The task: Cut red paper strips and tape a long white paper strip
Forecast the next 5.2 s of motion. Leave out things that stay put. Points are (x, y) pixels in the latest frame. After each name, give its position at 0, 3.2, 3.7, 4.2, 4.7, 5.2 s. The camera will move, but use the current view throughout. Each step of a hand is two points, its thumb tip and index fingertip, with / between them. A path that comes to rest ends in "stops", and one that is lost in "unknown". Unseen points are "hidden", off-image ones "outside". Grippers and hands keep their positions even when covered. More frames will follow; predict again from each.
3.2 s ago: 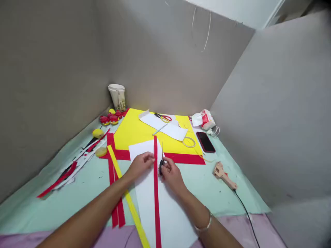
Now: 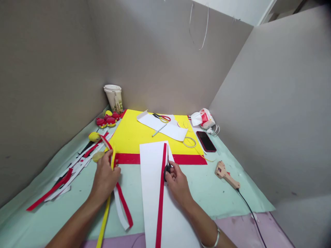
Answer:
long yellow paper strip: (108, 203) (140, 211) (140, 211) (140, 211) (139, 201) (139, 203)
red paper strip: (119, 189) (154, 196) (154, 196) (154, 196) (153, 194) (149, 190)
red paper strip: (116, 196) (144, 205) stops

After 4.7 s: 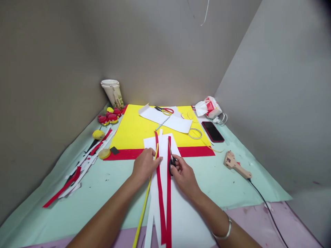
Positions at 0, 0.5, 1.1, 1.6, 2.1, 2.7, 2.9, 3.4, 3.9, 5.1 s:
long yellow paper strip: (147, 193) (147, 196) (139, 195) (138, 192) (141, 190) (141, 191) (142, 191) (139, 189) (125, 181) hidden
red paper strip: (160, 187) (155, 183) (158, 186) (166, 182) (162, 183) (166, 182) (167, 177) stops
red paper strip: (153, 196) (153, 196) (150, 190) (154, 182) (154, 185) stops
left hand: (161, 156)/(155, 157) (158, 148)/(157, 151) (159, 159)/(154, 160) (160, 149)/(159, 152) (163, 153)/(162, 154) (161, 151)/(161, 150) (160, 149)/(160, 151) (143, 140)/(147, 143) (131, 121)/(129, 123) (144, 130)/(134, 126)

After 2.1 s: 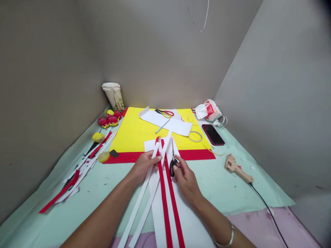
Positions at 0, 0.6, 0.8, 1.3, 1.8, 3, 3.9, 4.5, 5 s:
long yellow paper strip: (141, 195) (140, 196) (142, 196) (139, 193) (125, 186) hidden hidden hidden hidden
red paper strip: (163, 188) (166, 186) (168, 182) stops
left hand: (164, 157)/(162, 157) (162, 154)/(162, 153) (160, 152)/(160, 154) (143, 143)/(147, 146) (131, 123)/(130, 126) (144, 133)/(134, 128) (145, 133)/(135, 128) unknown

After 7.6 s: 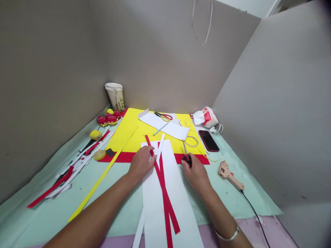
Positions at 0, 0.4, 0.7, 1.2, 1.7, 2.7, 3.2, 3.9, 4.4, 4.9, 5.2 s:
black-handled scissors: (187, 157) (186, 160) (188, 164) stops
red paper strip: (161, 182) (161, 182) (161, 182) (161, 182) (158, 183) (161, 177) (159, 184) (151, 187) stops
red paper strip: (149, 189) (149, 189) (149, 189) (149, 189) (149, 189) (146, 185) (152, 185) (163, 183) (165, 182) (195, 183) (181, 186)
left hand: (155, 155)/(155, 151) (153, 151)/(154, 149) (152, 147)/(152, 147) (151, 145)/(151, 147) (156, 150)/(155, 152) (160, 154)/(159, 152) (159, 153)/(158, 152) (161, 160)/(162, 147) (164, 167)/(163, 151) stops
right hand: (185, 161)/(187, 154) (186, 165)/(188, 157) (177, 166)/(177, 162) (164, 194)/(169, 188) (164, 184)/(166, 180) (161, 150)/(159, 149) (163, 148)/(162, 149) (169, 145)/(168, 149) (171, 145)/(167, 146) (188, 140)/(181, 137) (167, 150)/(163, 147)

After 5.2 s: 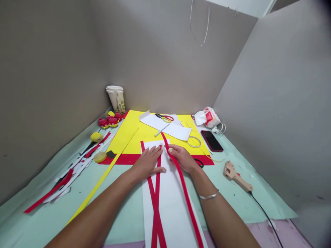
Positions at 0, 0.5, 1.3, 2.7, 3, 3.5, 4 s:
red paper strip: (185, 188) (170, 193) (168, 192) (163, 192) (163, 192) (165, 193) (166, 192)
large white paper sheet: (165, 194) (165, 194) (165, 194) (159, 193) stops
left hand: (167, 170)/(164, 151) (164, 168)/(163, 150) (164, 167)/(161, 150) (156, 156)/(156, 147) (156, 156)/(157, 146) (157, 155)/(158, 147) (156, 156)/(161, 151)
right hand: (169, 151)/(165, 148) (165, 154)/(164, 148) (162, 157)/(160, 159) (163, 156)/(161, 155) (163, 157)/(161, 155) stops

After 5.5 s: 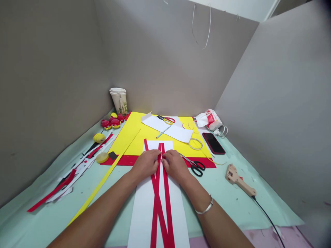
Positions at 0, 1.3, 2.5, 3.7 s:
left hand: (156, 160)/(163, 155) (158, 160)/(163, 154) (154, 155)/(153, 148) (157, 162)/(160, 149)

